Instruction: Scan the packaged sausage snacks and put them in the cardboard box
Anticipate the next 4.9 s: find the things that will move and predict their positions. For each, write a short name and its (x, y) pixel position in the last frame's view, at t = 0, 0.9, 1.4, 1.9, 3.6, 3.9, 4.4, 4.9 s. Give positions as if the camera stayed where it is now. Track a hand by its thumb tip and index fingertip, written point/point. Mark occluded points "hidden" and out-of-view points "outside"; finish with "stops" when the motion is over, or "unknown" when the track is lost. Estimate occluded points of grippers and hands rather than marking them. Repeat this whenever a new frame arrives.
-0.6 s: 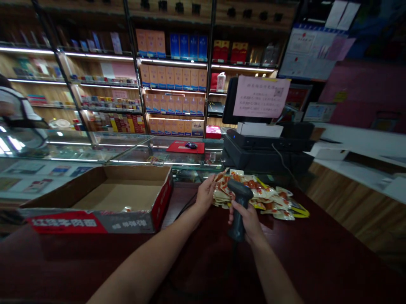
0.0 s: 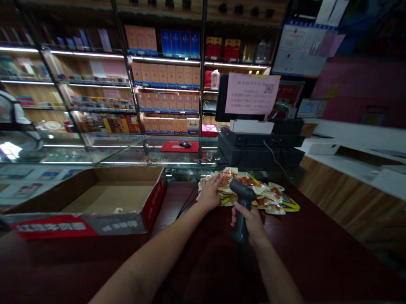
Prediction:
black handheld barcode scanner: (242, 207) (198, 203) (201, 204) (203, 204) (189, 217) (202, 207) (247, 202) (252, 205)
packaged sausage snack: (121, 210) (136, 208) (140, 164) (176, 185) (172, 188) (180, 183) (217, 172) (217, 175)
left hand: (217, 195)/(223, 179) (133, 204)/(129, 201) (146, 173)/(142, 172) (181, 187)/(179, 186) (174, 187)/(178, 194) (183, 184)/(183, 187) (218, 175)/(217, 176) (221, 180)/(221, 176)
right hand: (234, 201)/(235, 200) (190, 201)/(194, 201) (192, 202)/(196, 201) (194, 201)/(198, 199) (180, 220)/(183, 214) (193, 204)/(196, 202) (237, 197)/(239, 196) (243, 199)/(244, 199)

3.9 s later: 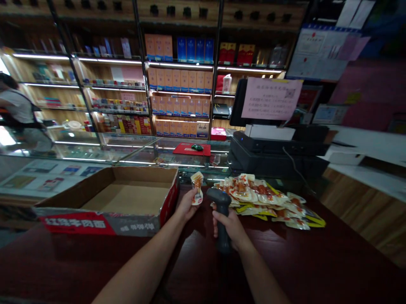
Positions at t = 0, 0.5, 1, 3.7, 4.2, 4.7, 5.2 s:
black handheld barcode scanner: (221, 215) (271, 214) (277, 217) (219, 221) (235, 216) (235, 217) (224, 226)
packaged sausage snack: (197, 187) (236, 178) (235, 182) (225, 184) (221, 187) (208, 183) (200, 190)
left hand: (198, 188)/(199, 192) (235, 181)/(233, 182) (237, 186)/(236, 182) unknown
right hand: (213, 211)/(214, 209) (260, 207)/(260, 206) (267, 210)/(266, 210) (212, 221)/(212, 217) (226, 211)/(227, 209) (226, 215)/(227, 212) (217, 227)/(215, 221)

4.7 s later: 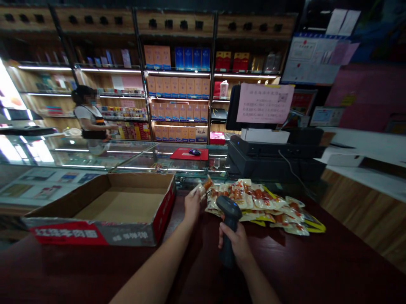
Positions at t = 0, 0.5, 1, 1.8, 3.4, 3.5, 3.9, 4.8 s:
black handheld barcode scanner: (230, 224) (218, 233) (216, 234) (214, 230) (246, 222) (244, 222) (233, 229) (237, 226)
packaged sausage snack: hidden hidden hidden hidden (233, 189) (230, 189) (205, 193) (205, 194)
packaged sausage snack: (204, 188) (196, 196) (197, 198) (167, 178) (158, 202) stops
left hand: (201, 191)/(202, 188) (186, 196)/(190, 192) (189, 199)/(194, 192) (158, 182)/(160, 177) (233, 199)/(236, 198) (227, 192)/(230, 192) (197, 195)/(198, 193) (196, 195)/(197, 194)
right hand: (220, 221)/(221, 218) (210, 235)/(209, 228) (208, 235)/(209, 231) (205, 234)/(204, 228) (238, 222)/(237, 218) (237, 222)/(236, 217) (226, 231)/(224, 224) (229, 223)/(230, 220)

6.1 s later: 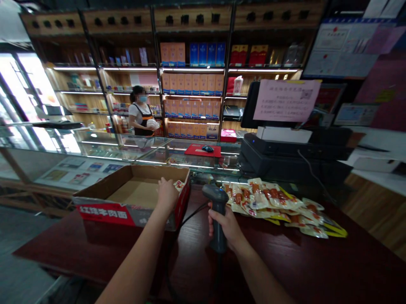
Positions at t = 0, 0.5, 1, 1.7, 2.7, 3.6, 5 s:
black handheld barcode scanner: (218, 211) (257, 209) (260, 211) (244, 221) (237, 224) (197, 209) (253, 208)
packaged sausage snack: hidden (235, 194) (232, 192) (213, 183) (215, 190) (170, 185) (170, 194)
left hand: (177, 186)/(176, 185) (242, 201)/(239, 202) (229, 194)/(231, 195) (208, 192)/(207, 189) (211, 200)/(209, 195) (162, 182)/(160, 184) (220, 197)/(214, 200)
right hand: (209, 209)/(210, 206) (248, 208)/(248, 213) (252, 207)/(252, 209) (236, 222)/(234, 216) (230, 225)/(228, 221) (188, 210)/(188, 205) (245, 207)/(244, 206)

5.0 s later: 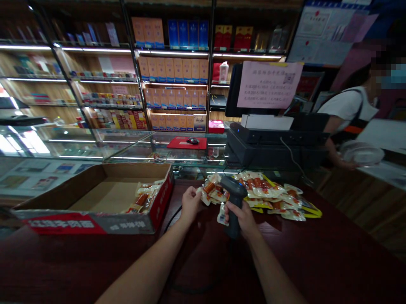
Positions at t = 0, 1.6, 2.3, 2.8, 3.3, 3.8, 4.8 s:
black handheld barcode scanner: (235, 202) (227, 207) (175, 208) (196, 208) (229, 205) (230, 206) (226, 209)
packaged sausage snack: (210, 187) (201, 182) (149, 191) (147, 187) stops
packaged sausage snack: (224, 212) (224, 212) (224, 212) (224, 212) (218, 231) (208, 198) (193, 180)
left hand: (203, 192)/(197, 196) (188, 183)/(185, 187) (130, 189)/(127, 192) (161, 191)/(161, 191) (219, 213)/(216, 212) (200, 189)/(193, 190) (181, 182)/(178, 186)
right hand: (226, 201)/(226, 200) (218, 204)/(220, 209) (163, 210)/(166, 204) (186, 209)/(189, 203) (221, 204)/(222, 207) (222, 205)/(221, 203) (217, 208)/(219, 205)

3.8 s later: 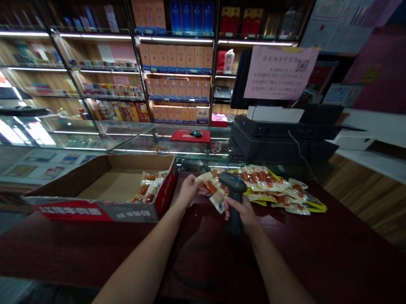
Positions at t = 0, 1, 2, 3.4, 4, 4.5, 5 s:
black handheld barcode scanner: (235, 198) (231, 201) (175, 195) (243, 193) (241, 194) (237, 197) (236, 197)
packaged sausage snack: (212, 190) (197, 173) (146, 173) (150, 183) stops
packaged sausage snack: hidden hidden hidden (216, 180) (214, 181) (203, 176) (204, 175)
left hand: (204, 181)/(197, 182) (185, 174)/(182, 178) (142, 173)/(135, 176) (206, 181)/(204, 182) (205, 180)/(205, 182) (192, 174)/(192, 176) (192, 173)/(192, 175)
right hand: (227, 197)/(225, 195) (221, 200)/(223, 197) (163, 196)/(167, 192) (234, 191)/(234, 190) (232, 191)/(234, 191) (228, 194)/(230, 192) (226, 195)/(228, 193)

